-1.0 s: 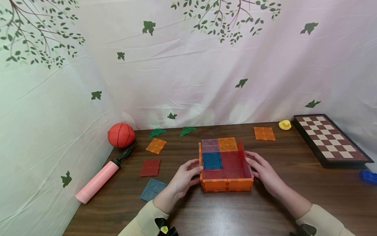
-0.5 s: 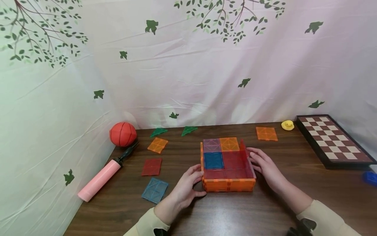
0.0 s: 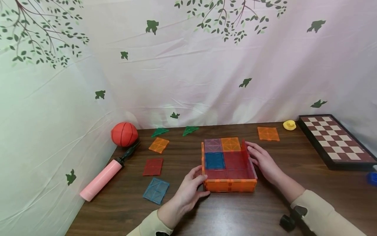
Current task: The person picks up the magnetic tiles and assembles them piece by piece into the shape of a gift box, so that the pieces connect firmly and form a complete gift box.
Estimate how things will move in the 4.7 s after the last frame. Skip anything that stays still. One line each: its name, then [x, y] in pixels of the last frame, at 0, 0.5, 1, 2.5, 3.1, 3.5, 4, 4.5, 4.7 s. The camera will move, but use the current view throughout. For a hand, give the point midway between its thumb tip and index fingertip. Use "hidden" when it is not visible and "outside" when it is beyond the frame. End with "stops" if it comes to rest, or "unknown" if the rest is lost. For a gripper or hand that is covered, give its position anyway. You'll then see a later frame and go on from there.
multicolored magnetic tile box: [228, 169] [221, 165] [218, 167] [217, 170] [218, 170] [222, 171] stops
left hand: [208, 171] [196, 161] [194, 147] [197, 161] [197, 161] [200, 162] stops
right hand: [251, 144] [256, 152] [257, 171] [264, 160] [257, 156] [250, 156] [252, 149] [265, 132] [267, 135]

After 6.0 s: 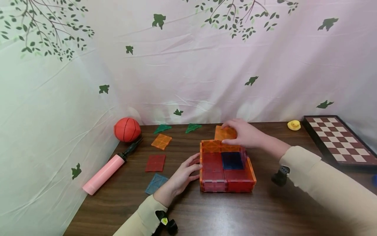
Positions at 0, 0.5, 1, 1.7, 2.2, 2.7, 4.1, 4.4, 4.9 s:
orange square magnetic tile: [225, 133] [208, 149] [209, 149] [210, 150] [216, 148] stops
blue square magnetic tile: [157, 184] [157, 184] [157, 184] [157, 184] [157, 184] [164, 181] [229, 144] [239, 146] [238, 149]
left hand: [204, 160] [204, 160] [204, 159] [204, 159] [184, 171] [167, 182] [236, 147] [247, 149] [245, 151]
right hand: [225, 136] [210, 152] [210, 152] [211, 153] [228, 143] [249, 149] [251, 155] stops

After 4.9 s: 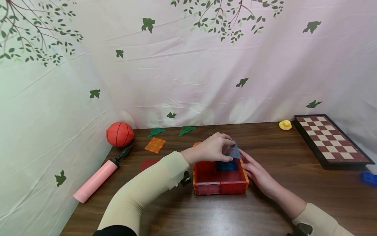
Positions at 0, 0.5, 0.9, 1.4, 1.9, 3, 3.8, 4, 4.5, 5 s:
orange square magnetic tile: [155, 146] [155, 146] [155, 146] [159, 143] [160, 143] [203, 165] [208, 172] stops
left hand: [238, 153] [233, 145] [188, 131] [160, 144] [160, 144] [207, 165] [214, 175] [203, 167] [163, 165] [155, 167]

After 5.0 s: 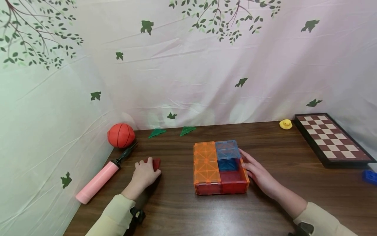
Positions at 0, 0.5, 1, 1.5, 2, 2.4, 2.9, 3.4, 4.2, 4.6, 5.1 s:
blue square magnetic tile: [227, 149] [227, 149] [227, 149] [227, 149] [227, 149] [227, 149] [226, 149] [229, 150] [240, 164] [240, 168] [240, 169]
orange square magnetic tile: [207, 172] [207, 172] [207, 172] [207, 172] [207, 172] [207, 172] [205, 172] [205, 170] [223, 147] [229, 148] [229, 148]
red square magnetic tile: [155, 165] [175, 152] [220, 157] [241, 168] [237, 173] [233, 170] [231, 170] [232, 171] [220, 176] [215, 175] [216, 174]
left hand: [156, 168] [179, 152] [226, 159] [246, 172] [242, 176] [216, 162] [201, 177] [200, 175] [198, 161] [194, 155] [204, 167]
right hand: [243, 157] [243, 157] [246, 167] [247, 171] [246, 170] [249, 165] [241, 143] [241, 145] [260, 167] [259, 166] [248, 154]

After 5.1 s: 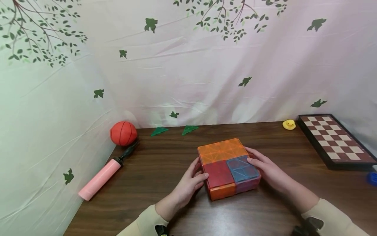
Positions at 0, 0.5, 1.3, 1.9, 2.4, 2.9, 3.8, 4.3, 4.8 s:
orange square magnetic tile: [232, 148] [238, 151] stops
green triangular magnetic tile: [189, 129] [189, 129] [192, 130] [189, 134] [188, 136] [196, 133] [217, 157] stops
left hand: [207, 166] [204, 157] [195, 137] [189, 133] [188, 135] [194, 134] [214, 157] [215, 157] [190, 135]
right hand: [251, 154] [255, 158] stops

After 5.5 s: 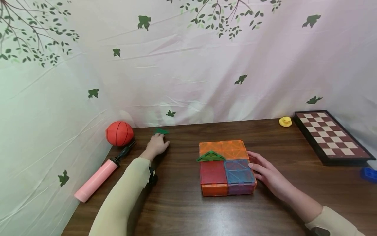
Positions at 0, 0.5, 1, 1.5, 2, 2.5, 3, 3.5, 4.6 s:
green triangular magnetic tile: [161, 132] [173, 140] [171, 139] [175, 135] [216, 135] [234, 151] [238, 155] stops
left hand: [168, 139] [175, 142] [172, 138] [173, 135] [212, 134] [232, 149] [237, 153] [237, 155] [232, 154]

